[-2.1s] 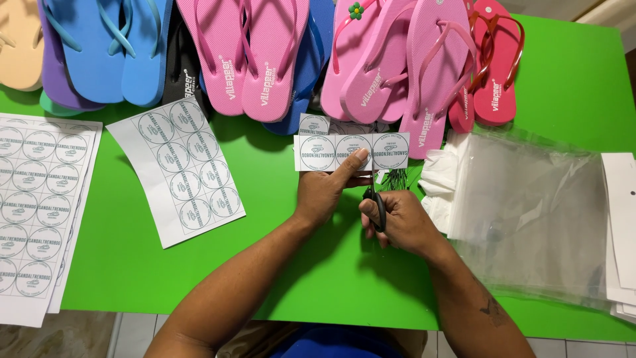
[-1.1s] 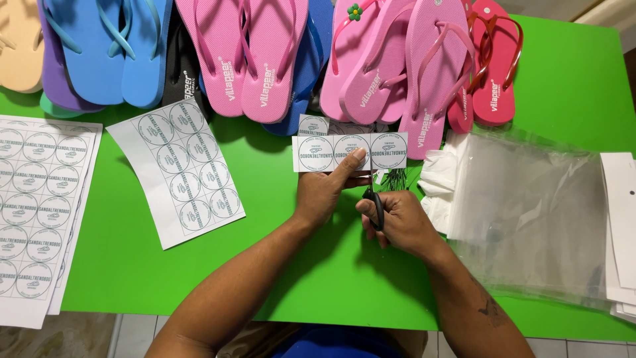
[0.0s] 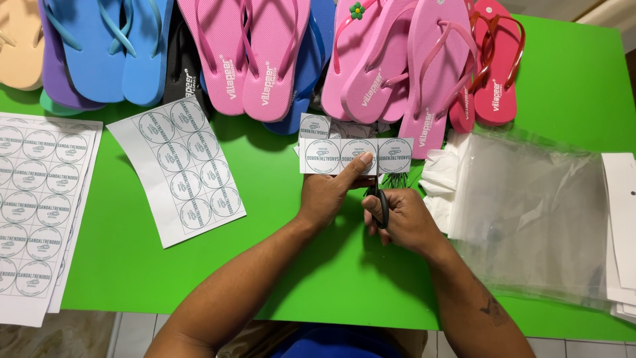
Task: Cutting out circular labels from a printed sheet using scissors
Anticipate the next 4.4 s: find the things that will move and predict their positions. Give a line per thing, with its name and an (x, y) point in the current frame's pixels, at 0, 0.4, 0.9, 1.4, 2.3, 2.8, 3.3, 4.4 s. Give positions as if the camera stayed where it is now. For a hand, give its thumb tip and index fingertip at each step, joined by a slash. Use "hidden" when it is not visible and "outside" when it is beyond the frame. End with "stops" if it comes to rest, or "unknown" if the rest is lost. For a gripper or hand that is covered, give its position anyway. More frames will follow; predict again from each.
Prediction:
black-handled scissors: (379, 193) (378, 192) (378, 193) (381, 191) (381, 190) (380, 190) (364, 201) (374, 193)
paper strip of round labels: (356, 156) (355, 156) (355, 156) (359, 161) (359, 161) (359, 161) (323, 132) (304, 130)
left hand: (379, 153)/(369, 154) (377, 150)/(370, 154) (378, 148)/(369, 154) (381, 150)/(367, 154) (378, 148)/(365, 154) (375, 151)/(364, 152) (350, 136)/(342, 135) (326, 134)/(312, 148)
right hand: (362, 196)/(365, 222) (361, 195)/(366, 223) (360, 197)/(367, 224) (364, 193)/(369, 222) (363, 192)/(367, 220) (362, 193)/(368, 220) (350, 213)/(363, 238) (358, 203)/(364, 227)

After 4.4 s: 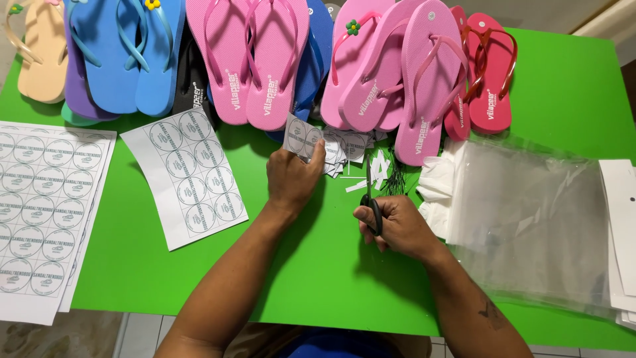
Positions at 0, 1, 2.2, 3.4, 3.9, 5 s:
black-handled scissors: (371, 198) (427, 186) (439, 177) (441, 178) (372, 198) (371, 201)
paper strip of round labels: (304, 139) (347, 161) (356, 177) (356, 164) (328, 148) (337, 155)
left hand: (325, 143)/(312, 156) (379, 175)/(362, 197) (361, 188)/(354, 182) (376, 178)/(370, 177) (352, 153)/(344, 143) (363, 160)/(359, 153)
right hand: (355, 208)/(362, 232) (375, 187)/(402, 171) (387, 176)/(416, 164) (389, 177)/(415, 164) (365, 202)/(356, 226) (358, 201)/(357, 229)

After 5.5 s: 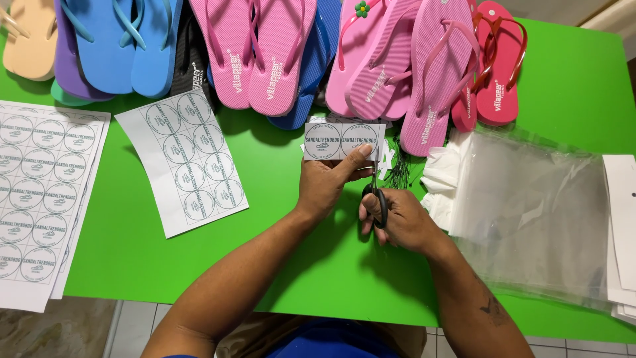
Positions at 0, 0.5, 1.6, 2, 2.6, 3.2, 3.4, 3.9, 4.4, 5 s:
paper strip of round labels: (343, 141) (342, 141) (339, 140) (337, 142) (343, 146) (342, 145) (342, 146) (341, 147) (346, 154) (346, 154)

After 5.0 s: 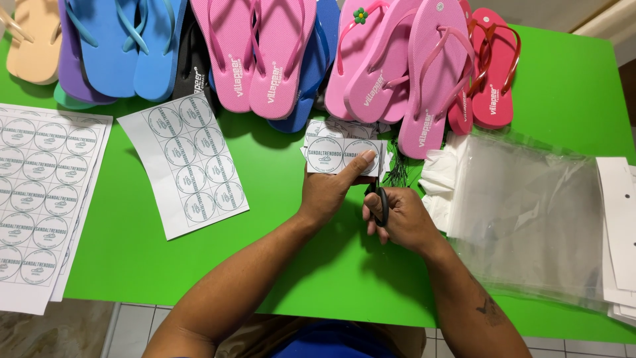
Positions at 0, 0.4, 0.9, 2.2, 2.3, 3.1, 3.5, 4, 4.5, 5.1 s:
black-handled scissors: (379, 189) (379, 189) (378, 189) (381, 187) (382, 187) (422, 172) (445, 165) (452, 168) (453, 170) (370, 197)
paper strip of round labels: (345, 156) (344, 156) (344, 155) (348, 158) (348, 158) (351, 161) (373, 149) (382, 145) (372, 144) (357, 130)
left hand: (371, 154)/(360, 140) (372, 154)/(361, 140) (374, 152)/(362, 140) (373, 156)/(363, 146) (373, 155)/(362, 145) (380, 162)/(370, 156) (365, 151)/(359, 156) (369, 151)/(364, 157) (361, 148)/(358, 154) (347, 133)/(345, 142)
right hand: (365, 193)/(365, 219) (363, 193)/(365, 219) (361, 192)/(365, 219) (365, 188)/(367, 216) (365, 188)/(367, 216) (376, 180)/(398, 165) (400, 162)/(423, 155) (410, 160)/(434, 155) (418, 156)/(427, 153) (358, 200)/(359, 233)

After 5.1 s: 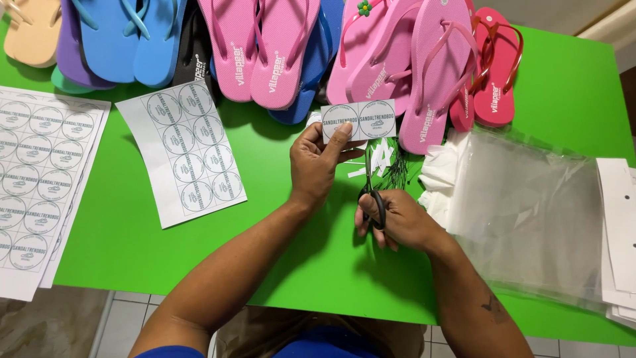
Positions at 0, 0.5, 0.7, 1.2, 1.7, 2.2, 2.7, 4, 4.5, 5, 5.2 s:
paper strip of round labels: (359, 121) (378, 140) (378, 140) (378, 141) (376, 140) (375, 138) (375, 137) (369, 143) (376, 147) stops
left hand: (349, 123)/(347, 133) (369, 142)/(363, 152) (365, 142)/(361, 152) (367, 142)/(362, 152) (366, 142)/(361, 153) (365, 139)/(359, 151) (366, 139)/(360, 149) (359, 134)/(354, 143) (364, 140)/(359, 149) stops

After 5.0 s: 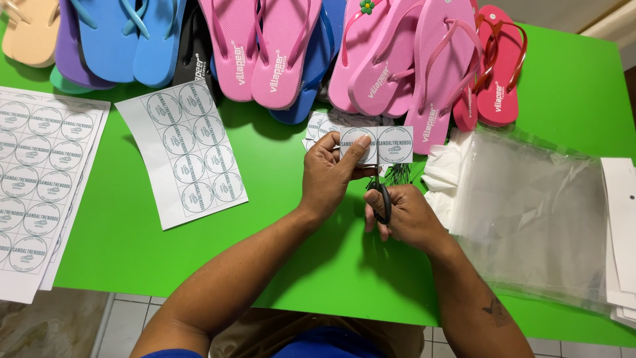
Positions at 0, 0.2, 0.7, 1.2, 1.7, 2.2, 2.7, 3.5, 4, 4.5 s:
paper strip of round labels: (377, 145) (377, 145) (373, 146) (381, 154) (381, 155) (380, 154) (380, 153) (378, 156) stops

